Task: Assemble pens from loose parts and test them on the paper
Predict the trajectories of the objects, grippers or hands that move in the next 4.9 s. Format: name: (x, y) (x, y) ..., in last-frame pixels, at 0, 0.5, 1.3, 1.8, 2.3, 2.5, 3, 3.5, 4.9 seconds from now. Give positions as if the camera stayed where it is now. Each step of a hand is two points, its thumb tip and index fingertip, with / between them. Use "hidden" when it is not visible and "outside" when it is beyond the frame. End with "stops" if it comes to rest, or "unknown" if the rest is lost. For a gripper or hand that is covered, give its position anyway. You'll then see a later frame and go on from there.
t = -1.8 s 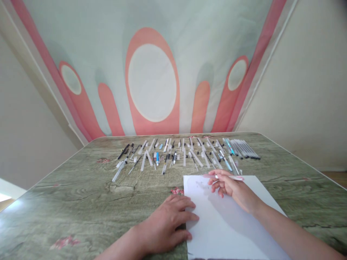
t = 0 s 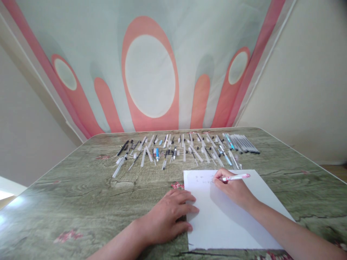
white and pink pen: (232, 178) (233, 177) (232, 177) (233, 177) (237, 185) (224, 190) (171, 198) (158, 202) (258, 138)
left hand: (194, 233)/(201, 214) (194, 233)/(202, 213) (194, 234)/(202, 214) (194, 233)/(201, 214) (198, 241)/(203, 213) (198, 219)/(204, 198) (169, 175)/(172, 178) (155, 172)/(150, 188) (197, 241)/(205, 207)
right hand: (216, 180)/(218, 183) (216, 179)/(218, 183) (216, 179)/(218, 182) (217, 179)/(219, 182) (221, 173)/(216, 169) (214, 187)/(208, 184) (196, 217)/(193, 222) (196, 215)/(199, 224) (261, 145)/(261, 145)

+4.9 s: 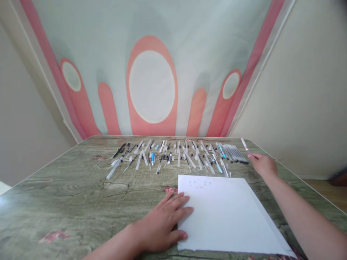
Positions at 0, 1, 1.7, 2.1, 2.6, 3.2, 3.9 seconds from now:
white sheet of paper: (222, 212) (222, 212) (205, 215) (174, 205) (163, 204) (145, 204) (145, 204)
clear pen barrel: (225, 168) (225, 168) (225, 168) (225, 168) (225, 168) (224, 165) (216, 186)
translucent pen grip section: hidden hidden hidden hidden hidden (230, 168) (225, 194)
right hand: (249, 156)/(250, 156) (248, 155)/(247, 155) (232, 165)/(229, 164) (229, 165)/(227, 161) (230, 166)/(227, 163) (227, 168)/(227, 169) (220, 193)/(219, 192)

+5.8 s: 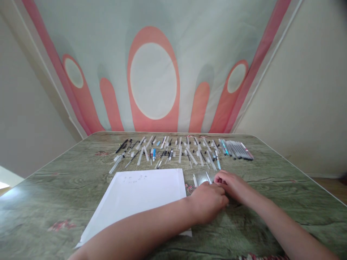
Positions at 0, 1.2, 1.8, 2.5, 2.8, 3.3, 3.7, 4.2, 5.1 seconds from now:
small clear pen tip piece: hidden (202, 179) (202, 182) (201, 182) (201, 183) (200, 183) stops
left hand: (223, 208)/(221, 206) (194, 180)/(195, 177) (196, 181)/(198, 179) (197, 183)/(199, 180) (197, 183)/(197, 182) stops
right hand: (217, 184)/(217, 186) (203, 180)/(204, 179) (203, 183)/(204, 182) (202, 184)/(203, 184) (201, 184)/(202, 185) (201, 184)/(201, 187) (202, 186)/(202, 186) (201, 185)/(201, 187) (201, 185)/(200, 191)

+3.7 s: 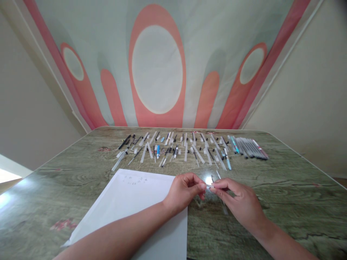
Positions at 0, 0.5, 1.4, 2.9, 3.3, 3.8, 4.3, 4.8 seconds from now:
small clear pen tip piece: (211, 187) (210, 187) (210, 189) (210, 185) (211, 186) (229, 167) (237, 164) (236, 164)
left hand: (207, 186)/(204, 188) (208, 187)/(206, 188) (209, 188)/(206, 187) (210, 188)/(207, 187) (210, 188)/(206, 188) (209, 194)/(210, 191) (225, 189)/(232, 189) (229, 189)/(231, 188)
right hand: (214, 189)/(213, 189) (212, 188)/(212, 191) (213, 189)/(211, 195) (214, 189)/(211, 187) (213, 189)/(211, 186) (232, 170)/(230, 168) (241, 163)/(237, 164) (241, 163)/(237, 164)

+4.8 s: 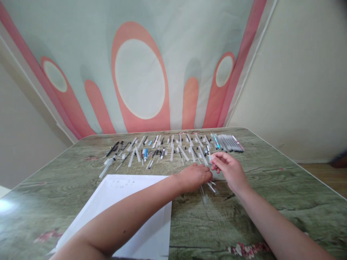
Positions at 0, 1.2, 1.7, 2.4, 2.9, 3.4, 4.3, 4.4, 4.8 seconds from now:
white ink refill: (209, 185) (209, 185) (209, 185) (209, 185) (209, 185) (209, 185) (209, 185) (206, 183) (204, 171)
translucent pen grip section: hidden (183, 185) (179, 176) (184, 180) (184, 180) (184, 179) (182, 175) stops
small clear pen tip piece: (210, 159) (202, 165) (191, 176) (190, 177) (187, 179) (188, 179) hidden hidden hidden
left hand: (208, 181)/(210, 181) (182, 184)/(184, 180) (179, 174)/(181, 172) (181, 179)/(182, 182) (182, 181)/(182, 180) (183, 181)/(184, 182) (179, 176)/(179, 178) stops
right hand: (213, 157)/(212, 158) (203, 166)/(203, 166) (194, 180)/(194, 179) (194, 181)/(191, 179) (193, 181)/(186, 179) (191, 181)/(188, 179) (203, 181)/(206, 181) (203, 183)/(206, 184) (205, 176)/(206, 177)

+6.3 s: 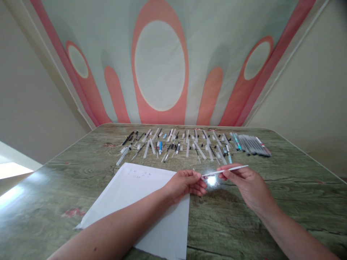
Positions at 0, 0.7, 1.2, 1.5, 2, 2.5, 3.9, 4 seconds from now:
clear pen barrel: (224, 198) (224, 198) (224, 198) (224, 198) (208, 186) (176, 156) (202, 179) (203, 179)
white ink refill: (226, 170) (227, 169) (226, 165) (224, 161) (214, 167) (209, 172) (208, 179) (205, 179)
translucent pen grip section: (204, 177) (206, 177) (208, 180) (212, 179) (223, 188) (222, 182) (220, 180) (217, 180)
left hand: (201, 174)/(202, 181) (202, 175)/(206, 184) (208, 182)/(213, 190) (206, 185)/(210, 185) (202, 183)/(205, 183) (181, 157)/(182, 156) (196, 178)/(199, 179) (196, 178)/(199, 179)
right hand: (224, 173)/(221, 170) (220, 174)/(215, 171) (213, 176)/(207, 173) (215, 174)/(209, 173) (219, 180)/(213, 184) (219, 182)/(216, 188) (215, 182)/(212, 180) (214, 182)/(211, 179)

